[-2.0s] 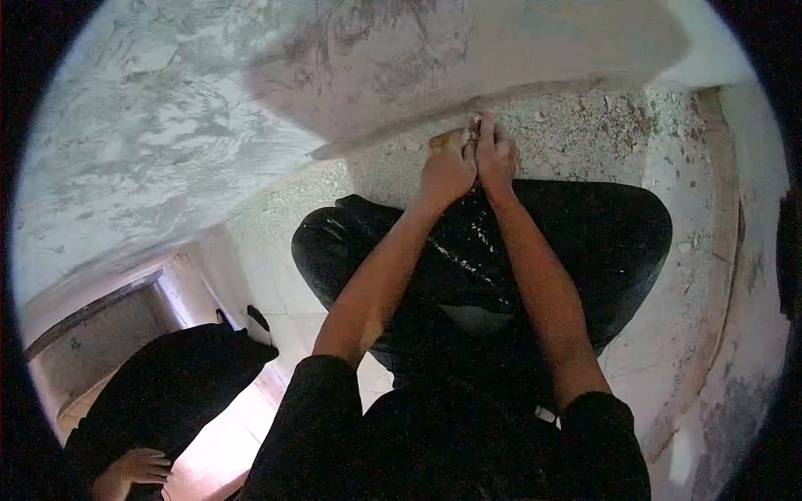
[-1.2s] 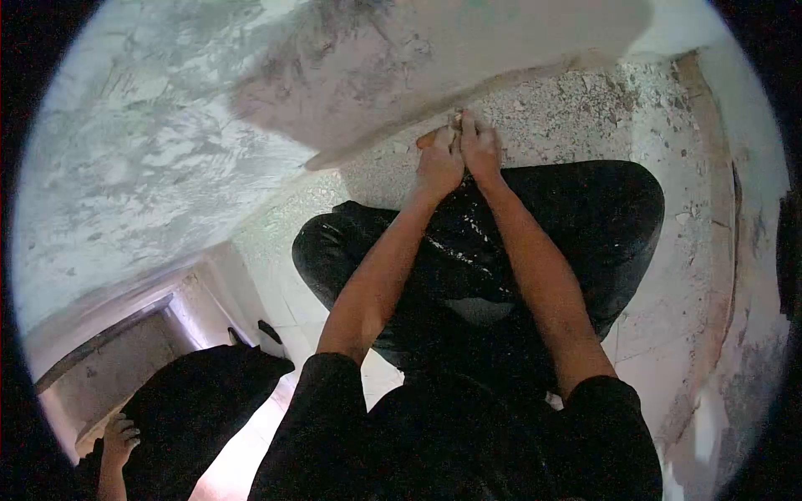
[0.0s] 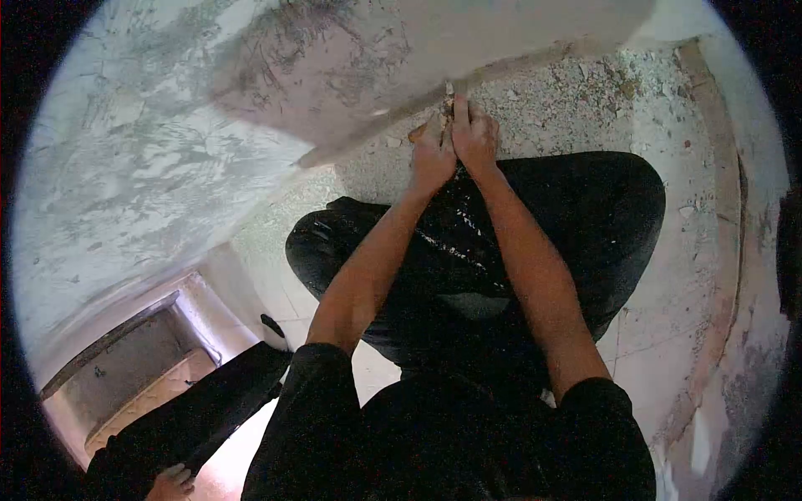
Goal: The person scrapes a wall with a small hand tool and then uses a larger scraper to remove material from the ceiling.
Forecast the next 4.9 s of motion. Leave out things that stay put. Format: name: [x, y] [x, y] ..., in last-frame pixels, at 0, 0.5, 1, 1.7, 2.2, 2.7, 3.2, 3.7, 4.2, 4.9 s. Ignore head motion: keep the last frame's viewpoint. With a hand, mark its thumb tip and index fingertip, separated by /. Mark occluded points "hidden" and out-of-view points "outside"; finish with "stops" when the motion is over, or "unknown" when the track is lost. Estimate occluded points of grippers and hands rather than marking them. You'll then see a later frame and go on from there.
wide metal scraper: [449, 108] [431, 107] [425, 109] [417, 105] [427, 109] [422, 107] [427, 105] [429, 104] [434, 103] [442, 99]
left hand: [453, 127]/[450, 117] [433, 129]/[421, 124] [421, 137]/[410, 121] [409, 118]/[399, 113] [426, 128]/[414, 119] [425, 119]/[412, 120] [430, 116]/[421, 114] [428, 113]/[418, 118] [434, 118]/[421, 119] [440, 113]/[428, 113]
right hand: [456, 107]/[460, 106] [434, 103]/[429, 117] [430, 101]/[413, 120] [419, 99]/[398, 116] [400, 135]/[408, 115] [407, 133]/[413, 114] [411, 131]/[418, 108] [413, 126]/[426, 101] [415, 124]/[420, 96] [424, 113]/[442, 90]

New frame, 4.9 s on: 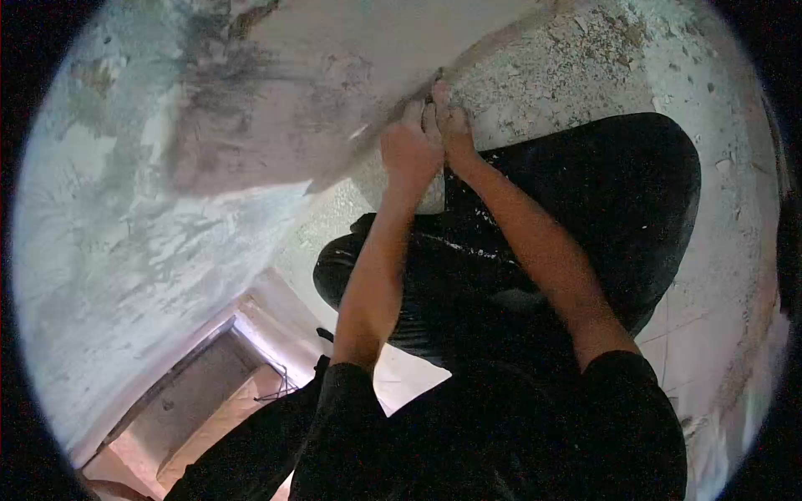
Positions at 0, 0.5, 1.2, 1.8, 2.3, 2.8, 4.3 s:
wide metal scraper: [432, 94] [441, 91] [457, 96] [450, 94] [451, 95] [458, 97] [459, 109]
left hand: [433, 113]/[422, 114] [440, 110]/[429, 113] [468, 122]/[464, 109] [455, 115]/[447, 114] [456, 112]/[453, 128] [469, 114]/[465, 115] [457, 119]/[449, 106]
right hand: [420, 113]/[431, 83] [431, 110]/[435, 84] [471, 108]/[454, 86] [464, 105]/[447, 83] [463, 105]/[452, 82] [470, 98]/[451, 75] [456, 110]/[455, 84]

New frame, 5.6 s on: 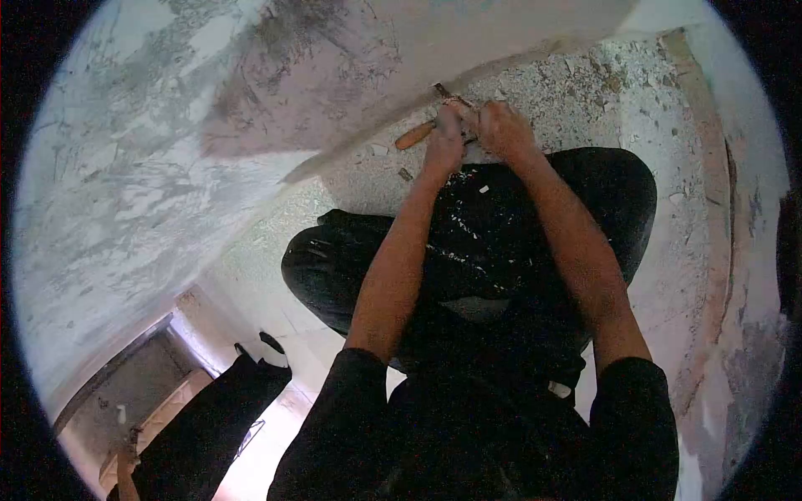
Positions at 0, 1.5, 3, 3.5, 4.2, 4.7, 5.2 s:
wide metal scraper: [454, 101] [438, 105] [452, 96] [449, 97] [437, 102] stops
left hand: [455, 114]/[443, 115] [430, 138]/[423, 109] [454, 119]/[437, 99] [446, 118]/[434, 104] [438, 128]/[422, 100] [433, 138]/[428, 106] [438, 137]/[425, 107]
right hand: [474, 124]/[461, 98] [445, 132]/[434, 103] [465, 112]/[446, 88] [465, 114]/[452, 91] [449, 122]/[434, 93] [442, 121]/[434, 92] [450, 115]/[443, 89]

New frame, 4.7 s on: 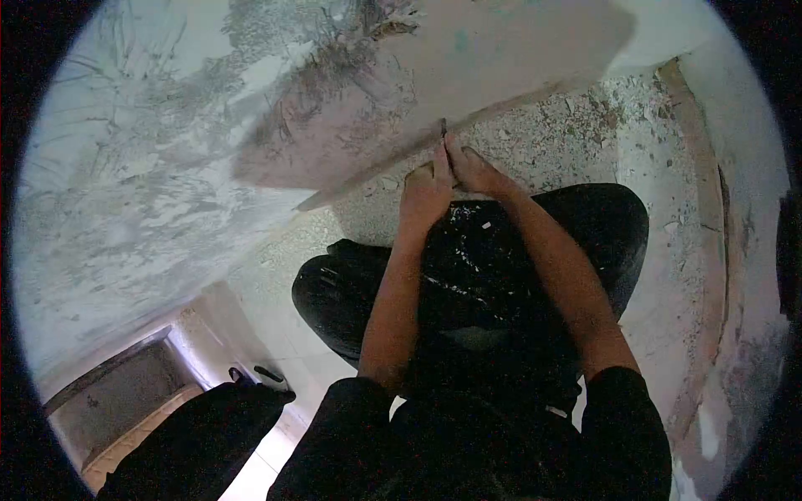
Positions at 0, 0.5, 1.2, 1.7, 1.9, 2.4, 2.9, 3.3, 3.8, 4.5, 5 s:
wide metal scraper: [445, 140] [447, 139] [448, 138] [450, 136] [454, 135] [455, 132] [448, 133] [458, 131] [446, 133] [458, 128] [444, 131]
left hand: [441, 175]/[437, 145] [446, 174]/[435, 146] [443, 162]/[435, 138] [446, 163]/[434, 139] [452, 154]/[437, 134] [455, 161]/[441, 132] [447, 158]/[436, 136] [450, 155]/[443, 127] [446, 153]/[433, 129] [463, 157]/[441, 139] [456, 146]/[436, 143]
right hand: [450, 159]/[443, 131] [457, 153]/[451, 129] [452, 155]/[442, 129] [454, 149]/[443, 127] [465, 146]/[453, 122] [464, 144]/[449, 122] [452, 151]/[442, 128] [471, 140]/[455, 114] [457, 145]/[444, 120] [477, 135]/[454, 115] [460, 138]/[445, 117]

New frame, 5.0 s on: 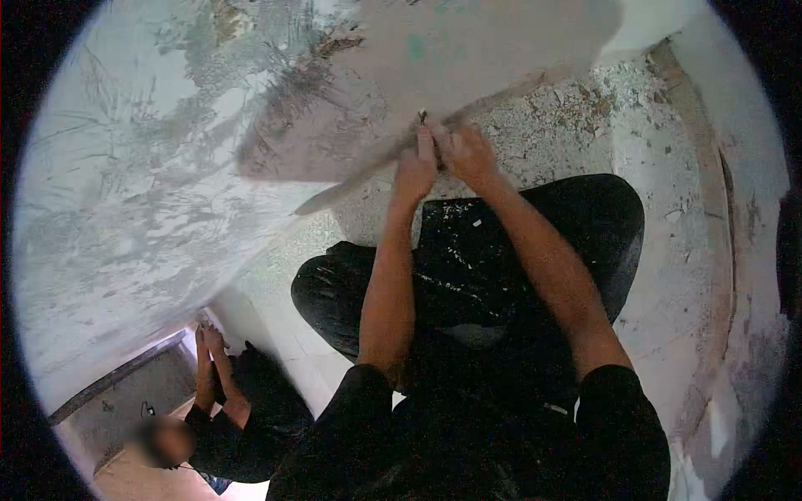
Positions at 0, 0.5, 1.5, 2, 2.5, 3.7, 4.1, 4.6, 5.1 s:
left hand: [441, 146]/[424, 143] [439, 137]/[419, 144] [451, 156]/[434, 135] [433, 132]/[421, 135] [434, 142]/[426, 147] [431, 144]/[421, 131] [433, 146]/[419, 128] [437, 149]/[424, 122] [428, 155]/[418, 133]
right hand: [444, 137]/[426, 118] [446, 138]/[426, 120] [460, 146]/[439, 130] [437, 138]/[426, 118] [442, 141]/[426, 123] [439, 141]/[426, 121] [440, 141]/[430, 123] [440, 137]/[448, 120] [437, 146]/[430, 125]

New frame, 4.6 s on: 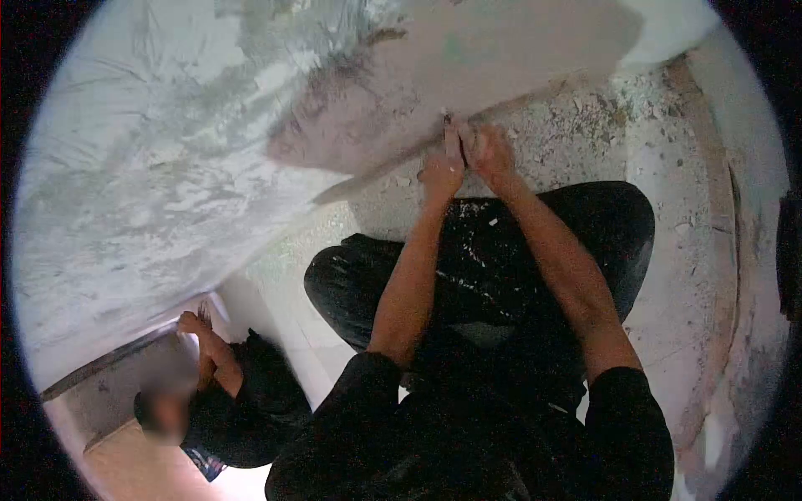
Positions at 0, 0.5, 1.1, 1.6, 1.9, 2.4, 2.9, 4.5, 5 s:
wide metal scraper: [456, 134] [449, 136] [448, 143] [447, 140] [450, 147] [449, 137] [439, 135] [634, 155] [723, 291]
wooden-handled putty knife: hidden hidden hidden hidden hidden hidden hidden [416, 186] [355, 270]
left hand: [458, 146]/[447, 119] [449, 152]/[440, 130] [451, 152]/[437, 130] [460, 145]/[444, 134] [449, 138]/[445, 151] [458, 149]/[445, 126] [450, 144]/[443, 124] [426, 174]/[421, 167] [404, 220]/[391, 195]
right hand: [462, 135]/[471, 119] [459, 144]/[453, 123] [462, 139]/[453, 125] [463, 140]/[457, 127] [458, 147]/[451, 130] [455, 145]/[454, 130] [458, 144]/[455, 124] [640, 150]/[644, 145] [638, 208]/[642, 217]

